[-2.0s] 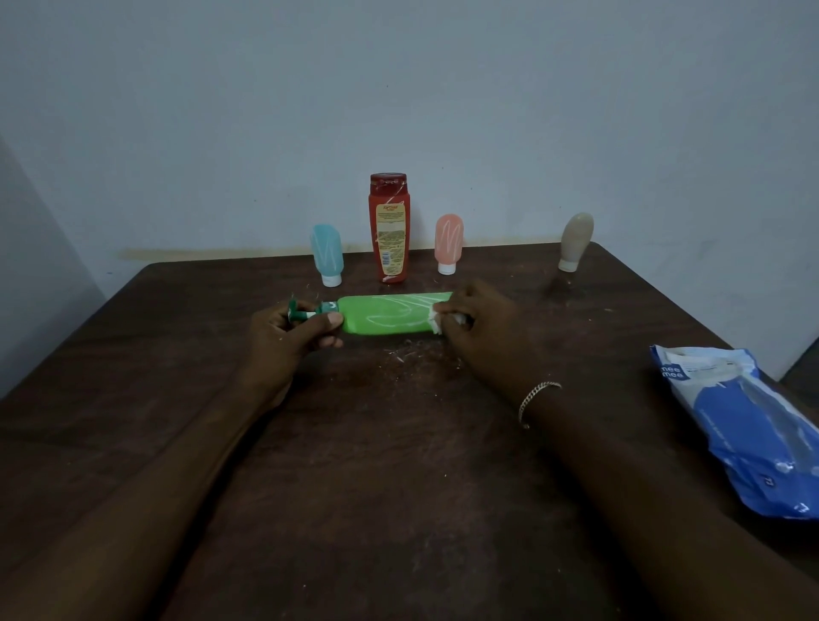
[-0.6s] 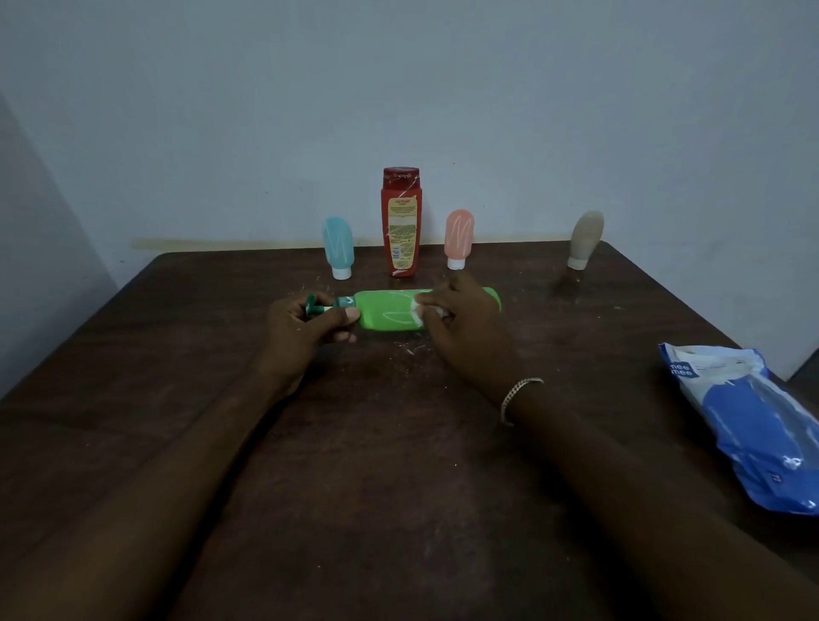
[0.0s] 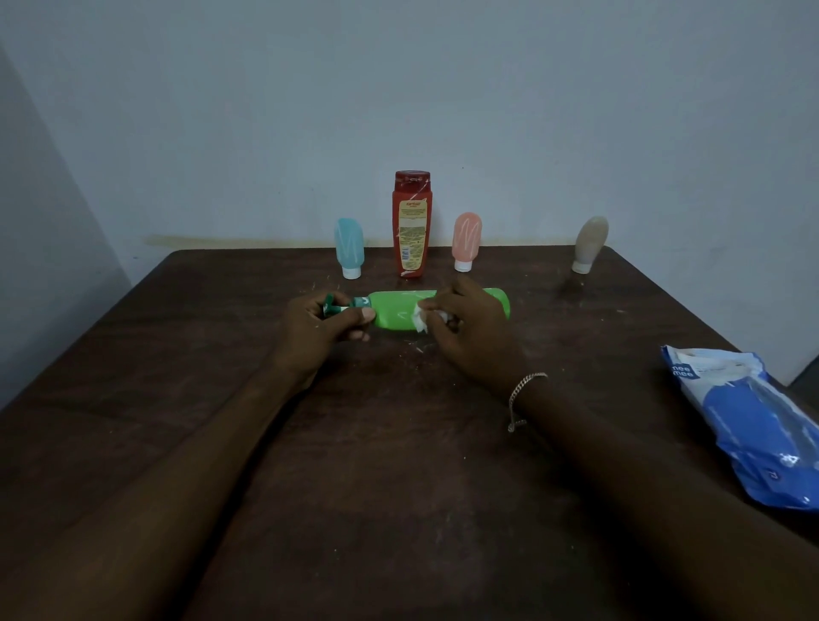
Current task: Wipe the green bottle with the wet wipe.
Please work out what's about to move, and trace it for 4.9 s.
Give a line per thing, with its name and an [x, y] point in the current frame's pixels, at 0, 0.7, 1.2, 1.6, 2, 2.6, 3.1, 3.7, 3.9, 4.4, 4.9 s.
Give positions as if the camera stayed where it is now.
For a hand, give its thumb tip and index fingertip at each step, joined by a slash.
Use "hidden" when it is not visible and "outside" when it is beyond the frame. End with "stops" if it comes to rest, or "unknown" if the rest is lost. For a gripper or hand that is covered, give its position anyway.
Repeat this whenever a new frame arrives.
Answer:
green pump bottle: [412, 309] [438, 303] [423, 313] [423, 314] [419, 315] [417, 310] [422, 311] [416, 303] [393, 306] stops
white wet wipe: [420, 319] [391, 333] [402, 318] [407, 311] [416, 306] [418, 320] [449, 302] [456, 298] [438, 303] [430, 301] [421, 316]
left hand: [369, 313]/[362, 316] [368, 318]/[364, 319] [374, 325]/[366, 320] [374, 325]/[364, 320] [375, 326]/[367, 321] [369, 323]/[361, 317] [366, 319]/[359, 314] [391, 330]/[379, 275] [396, 339]/[383, 281] [391, 347]/[384, 282] [387, 346]/[380, 286]
right hand: [429, 312]/[423, 302] [399, 334]/[392, 324] [411, 310]/[401, 301] [419, 309]/[410, 293] [427, 306]/[419, 290] [428, 312]/[422, 306] [459, 298]/[453, 290] [464, 293]/[460, 283] [446, 299]/[441, 289] [442, 292]/[435, 283] [432, 313]/[428, 308]

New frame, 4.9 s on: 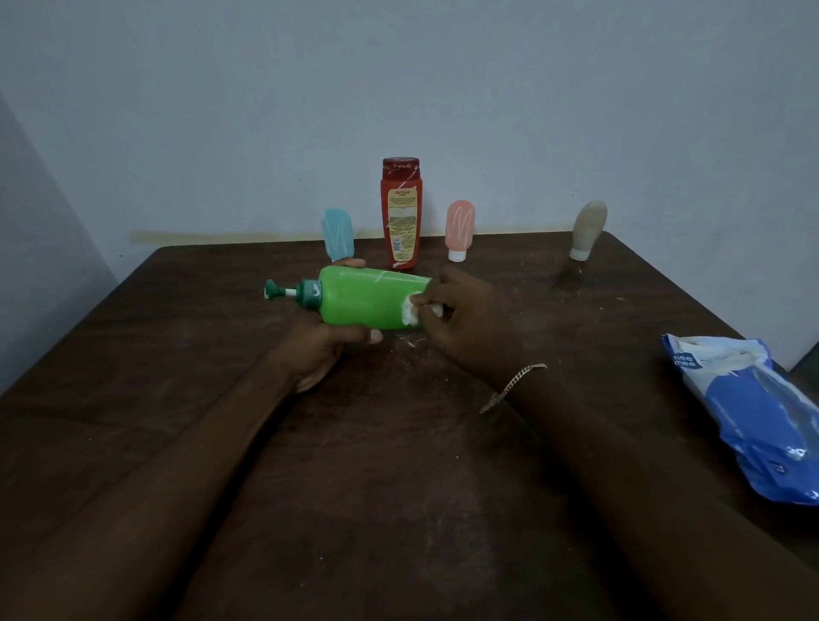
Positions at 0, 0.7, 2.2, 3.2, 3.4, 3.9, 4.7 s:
white wet wipe: [411, 310] [443, 305] [462, 287] [417, 288] [425, 277] [388, 288] [390, 300]
right hand: [422, 306]/[418, 301] [458, 301]/[449, 298] [470, 277]/[461, 274] [425, 297]/[423, 276] [431, 280]/[429, 263] [398, 293]/[397, 284] [401, 298]/[397, 295]

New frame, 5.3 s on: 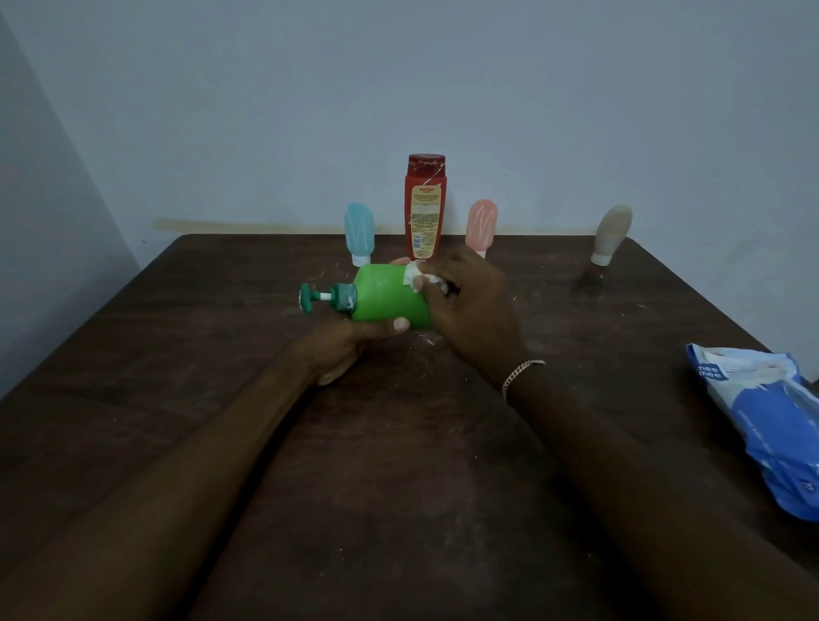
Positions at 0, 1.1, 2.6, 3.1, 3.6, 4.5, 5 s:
white wet wipe: [413, 275] [364, 316] [397, 304] [362, 311] [385, 326] [406, 302] [422, 315]
left hand: [406, 329]/[407, 280] [391, 314]/[391, 316] [372, 295]/[385, 279] [370, 286]/[383, 273] stops
right hand: [425, 275]/[420, 264] [379, 328]/[369, 302] [410, 304]/[404, 293] [378, 310]/[370, 306] [400, 323]/[389, 315] [419, 304]/[413, 302] [437, 313]/[430, 310]

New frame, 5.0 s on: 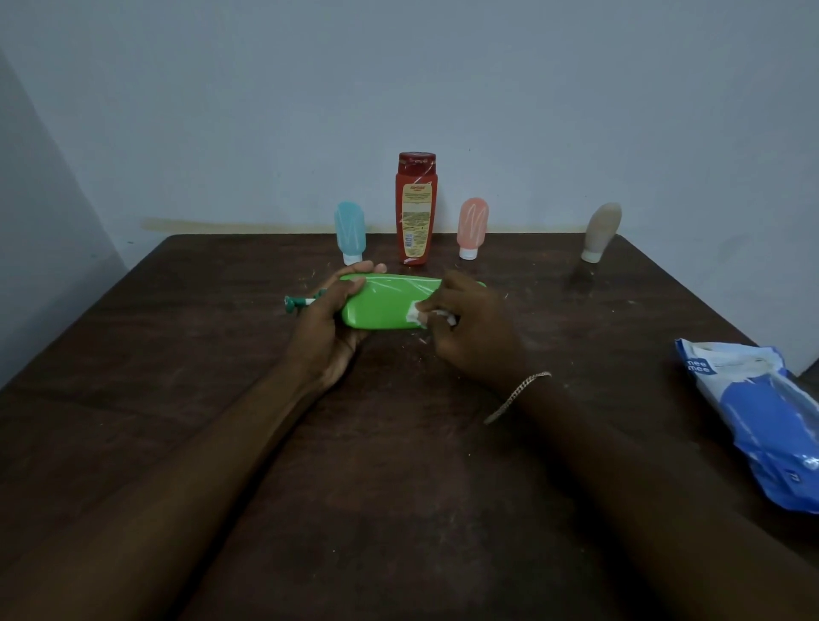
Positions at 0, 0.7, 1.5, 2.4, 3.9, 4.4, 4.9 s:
white wet wipe: [415, 314] [432, 310] [450, 295] [462, 312] [482, 282] [463, 296] [474, 285]
left hand: [362, 284]/[373, 271] [381, 312]/[383, 271] [382, 311]/[385, 268] [379, 310]/[385, 273] [383, 322]/[393, 271] stops
right hand: [430, 312]/[423, 308] [438, 307]/[436, 302] [458, 288]/[455, 284] [473, 307]/[467, 300] [494, 281]/[486, 268] [476, 297]/[470, 289] [484, 282]/[480, 276]

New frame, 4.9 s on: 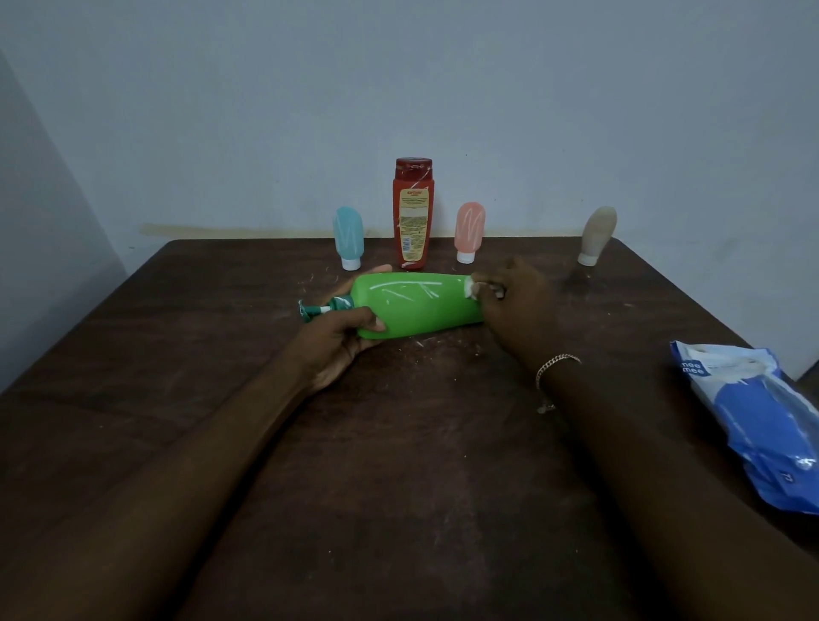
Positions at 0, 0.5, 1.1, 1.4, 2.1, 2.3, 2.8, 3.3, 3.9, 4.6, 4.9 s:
white wet wipe: [471, 288] [416, 300] [413, 296] [408, 299] [389, 284] [370, 294] [425, 280] [488, 278] [492, 280] [485, 288] [403, 297]
left hand: [383, 326]/[391, 275] [383, 325]/[392, 274] [384, 326]/[395, 274] [386, 328]/[398, 276] [385, 332]/[397, 295] stops
right hand: [481, 285]/[476, 279] [427, 299]/[424, 291] [425, 291]/[418, 282] [422, 298]/[412, 288] [406, 289]/[393, 276] [391, 304]/[377, 283] [440, 290]/[428, 276] [501, 284]/[490, 279] [505, 284]/[500, 277] [493, 291]/[488, 276] [411, 305]/[403, 282]

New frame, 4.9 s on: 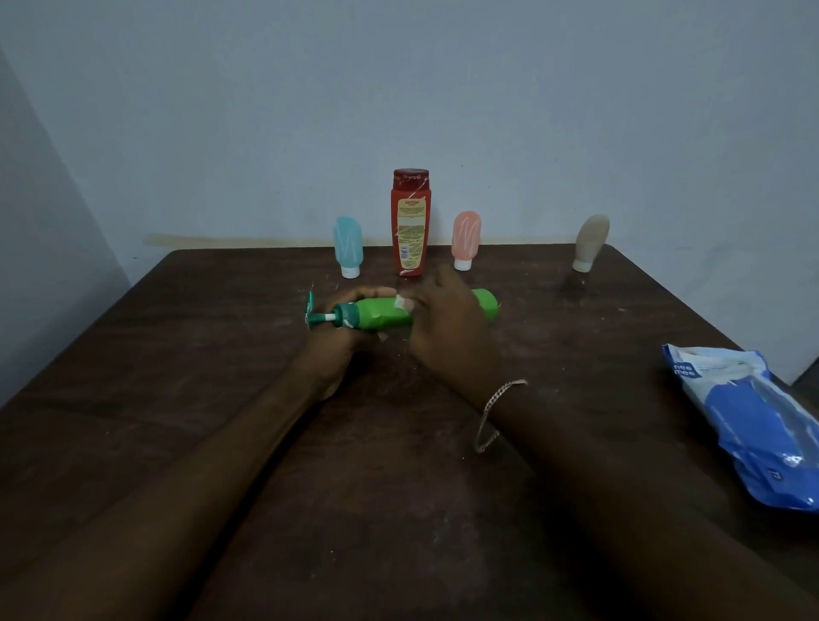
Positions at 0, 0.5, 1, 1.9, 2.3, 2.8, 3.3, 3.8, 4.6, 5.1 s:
green pump bottle: [404, 311] [423, 307] [407, 306] [324, 281] [363, 284] [388, 319] [376, 319] [370, 316] [367, 302] [382, 322]
white wet wipe: [402, 303] [371, 302] [452, 288] [395, 325] [419, 269] [436, 290] [424, 293] [429, 304] [435, 316] [441, 295]
left hand: [386, 339]/[391, 297] [376, 330]/[386, 302] [383, 330]/[384, 298] [361, 272]/[322, 260] [394, 308]/[346, 251] [399, 348]/[380, 290] [386, 347]/[375, 276] [381, 339]/[368, 276] [381, 330]/[360, 262] [396, 345]/[403, 283]
right hand: [410, 311]/[401, 288] [394, 339]/[367, 307] [458, 288]/[452, 278] [401, 324]/[395, 308] [440, 273]/[436, 253] [443, 306]/[444, 292] [443, 305]/[434, 289] [441, 315]/[443, 313] [445, 307]/[441, 312] [447, 305]/[430, 292]

